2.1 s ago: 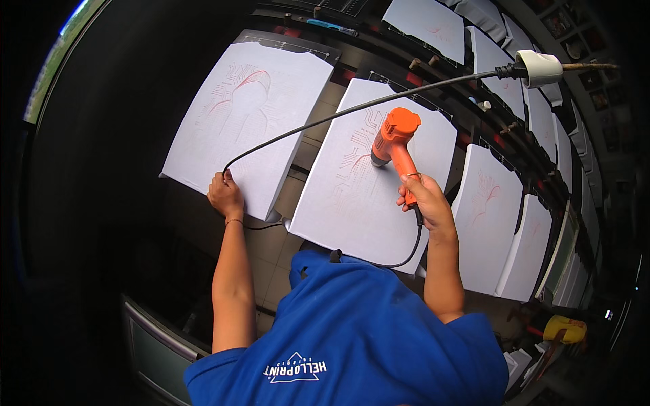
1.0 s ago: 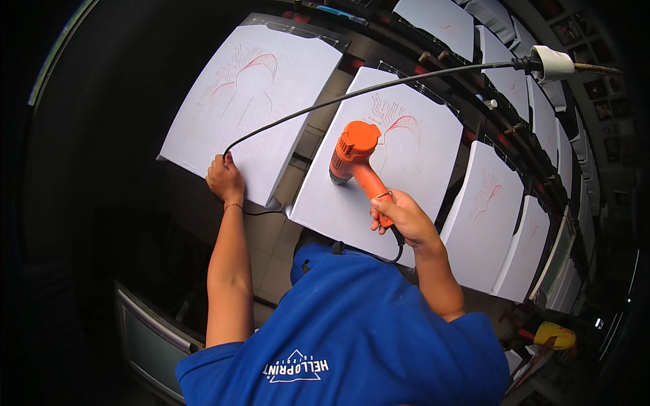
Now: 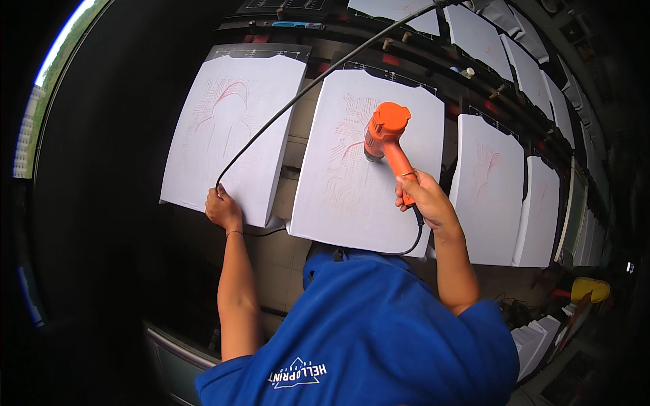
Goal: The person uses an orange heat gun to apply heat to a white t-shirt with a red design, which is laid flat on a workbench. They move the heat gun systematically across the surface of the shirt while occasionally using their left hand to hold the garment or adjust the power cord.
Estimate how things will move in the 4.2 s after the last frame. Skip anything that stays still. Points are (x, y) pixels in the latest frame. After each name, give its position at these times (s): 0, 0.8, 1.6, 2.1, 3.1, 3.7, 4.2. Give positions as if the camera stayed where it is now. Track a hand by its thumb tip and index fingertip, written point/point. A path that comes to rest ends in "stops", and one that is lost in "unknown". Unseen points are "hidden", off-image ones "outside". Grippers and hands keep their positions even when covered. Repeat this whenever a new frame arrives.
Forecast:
orange heat gun: (389, 139) (395, 126) (480, 214) (546, 164) (530, 151) (530, 161) (523, 153)
black power cord with plug: (279, 114) (269, 103) (279, 156) (329, 212) (343, 158) (384, 142) (524, 162)
left hand: (220, 184)/(220, 193) (217, 184)/(216, 193) (266, 248)/(264, 247) (290, 273)/(283, 274) (274, 218)/(265, 216) (321, 218)/(318, 214) unknown
right hand: (398, 179)/(396, 186) (381, 168)/(380, 170) (488, 246)/(471, 248) (546, 183)/(535, 184) (533, 171)/(525, 172) (535, 182)/(527, 185) (530, 176)/(523, 180)

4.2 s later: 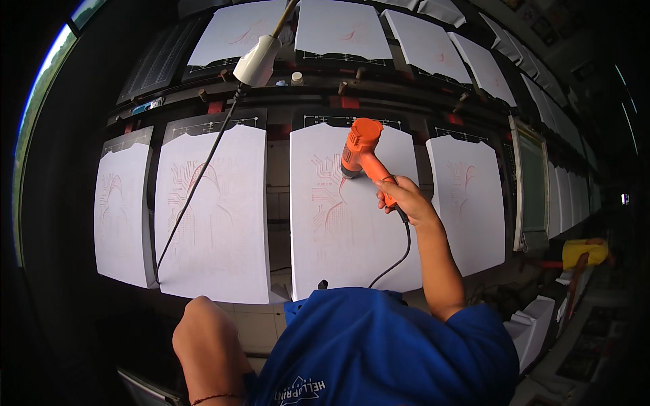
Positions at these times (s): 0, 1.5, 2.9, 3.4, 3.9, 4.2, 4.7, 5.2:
orange heat gun: (365, 152) (352, 139) (330, 136) (333, 157) (329, 171) (325, 182) (341, 194) (345, 200)
right hand: (382, 181)/(379, 189) (368, 166)/(366, 171) (343, 169)/(344, 173) (353, 187)/(355, 192) (352, 202)/(354, 208) (350, 211)/(353, 216) (366, 224)/(368, 228) (365, 234)/(366, 237)

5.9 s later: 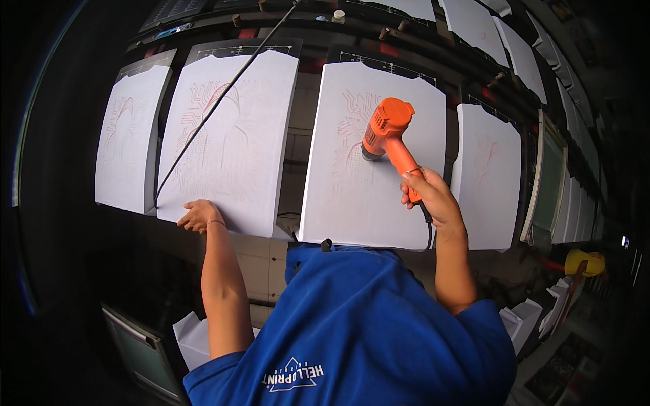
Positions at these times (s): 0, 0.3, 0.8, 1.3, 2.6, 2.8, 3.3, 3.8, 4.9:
orange heat gun: (390, 136) (365, 154) (350, 163) (347, 196) (407, 156) (425, 170) (434, 111) (384, 102) (504, 239)
black power cord with plug: (215, 105) (215, 105) (215, 105) (215, 105) (215, 105) (215, 105) (215, 105) (215, 105) (337, 277)
left hand: (186, 206)/(179, 226) (186, 206)/(179, 226) (187, 205)/(179, 225) (187, 205)/(179, 225) (330, 190)/(315, 168) (347, 155)/(335, 132) (361, 122)/(355, 99) (355, 212)/(358, 184) (187, 307)/(182, 306)
right hand: (404, 173)/(401, 179) (389, 189)/(387, 193) (368, 207)/(367, 209) (373, 233)/(373, 234) (420, 195)/(415, 199) (430, 212)/(425, 214) (426, 148)/(423, 151) (383, 142)/(381, 144) (504, 270)/(494, 261)

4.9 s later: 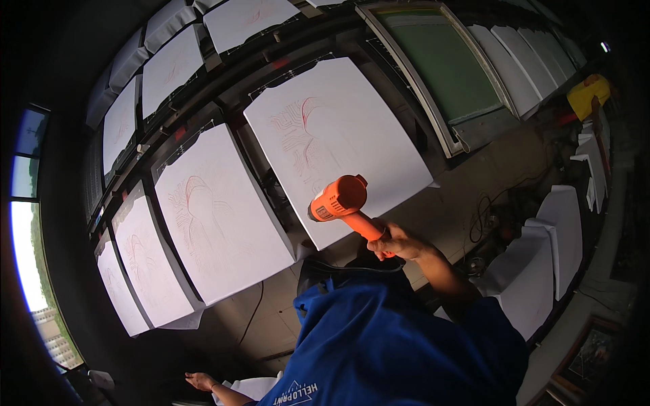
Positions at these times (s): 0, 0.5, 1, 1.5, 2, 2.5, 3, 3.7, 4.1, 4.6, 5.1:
orange heat gun: (346, 206) (321, 85) (317, 63) (323, 69) (301, 71) (310, 80) (296, 91) (275, 80) (286, 97) (270, 100) (254, 95)
black power cord with plug: (250, 321) (165, 264) (156, 239) (144, 189) stops
left hand: (183, 374)/(187, 376) (207, 306)/(209, 306) (197, 288)/(192, 292) (211, 270)/(200, 280) (222, 218)/(205, 219) (242, 198)/(224, 192) unknown
right hand: (369, 246)/(364, 236) (347, 103)/(336, 119) (327, 79)/(333, 87) (337, 83)/(343, 91) (316, 84)/(323, 92) (327, 96)/(335, 102) (318, 103)/(326, 109) (293, 93)/(301, 100) (309, 109)/(318, 114) (292, 112)/(302, 116) (275, 105)/(285, 111)

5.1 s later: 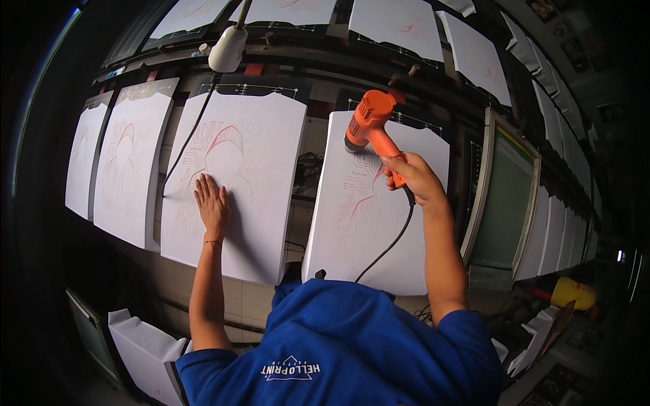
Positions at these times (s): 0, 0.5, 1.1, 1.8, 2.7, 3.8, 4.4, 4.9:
orange heat gun: (373, 127) (409, 136) (386, 163) (391, 177) (365, 199) (403, 214) (361, 231) (352, 266)
black power cord with plug: (187, 139) (187, 139) (187, 139) (187, 139) (115, 271) (229, 232) (227, 230) (222, 229)
left hand: (221, 188)/(205, 175) (247, 140)/(230, 127) (209, 195)/(194, 183) (202, 201)/(179, 189) (145, 257)/(151, 257) (218, 248)/(203, 249) stops
right hand: (384, 159)/(385, 167) (412, 165)/(410, 171) (395, 199)/(395, 205) (402, 211)/(400, 214) (382, 235)/(381, 237) (411, 244)/(407, 245) (379, 265)/(378, 264) (378, 294)/(375, 290)

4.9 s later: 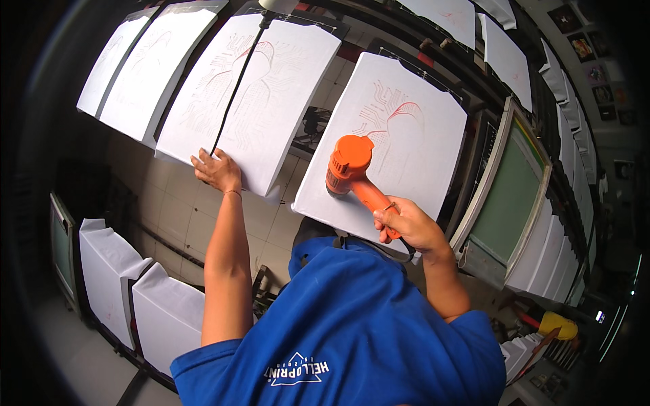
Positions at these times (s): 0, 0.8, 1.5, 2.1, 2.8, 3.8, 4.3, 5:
orange heat gun: (354, 174) (403, 144) (406, 162) (405, 129) (472, 216) (545, 291) (569, 242) (568, 221)
black power cord with plug: (235, 91) (228, 92) (221, 96) (214, 104) (217, 105) (381, 214) (462, 290) (465, 211)
left hand: (218, 152)/(201, 152) (218, 151)/(200, 151) (213, 153)/(197, 153) (209, 151)/(195, 152) (233, 169)/(221, 162) (384, 254)/(372, 254) (457, 307)/(450, 309) (445, 265)/(436, 264)
right hand: (377, 210)/(373, 212) (408, 187)/(403, 190) (415, 206)/(411, 211) (403, 168)/(401, 173) (456, 255)/(444, 248) (538, 306)/(534, 303) (567, 253)/(560, 251) (565, 232)/(561, 233)

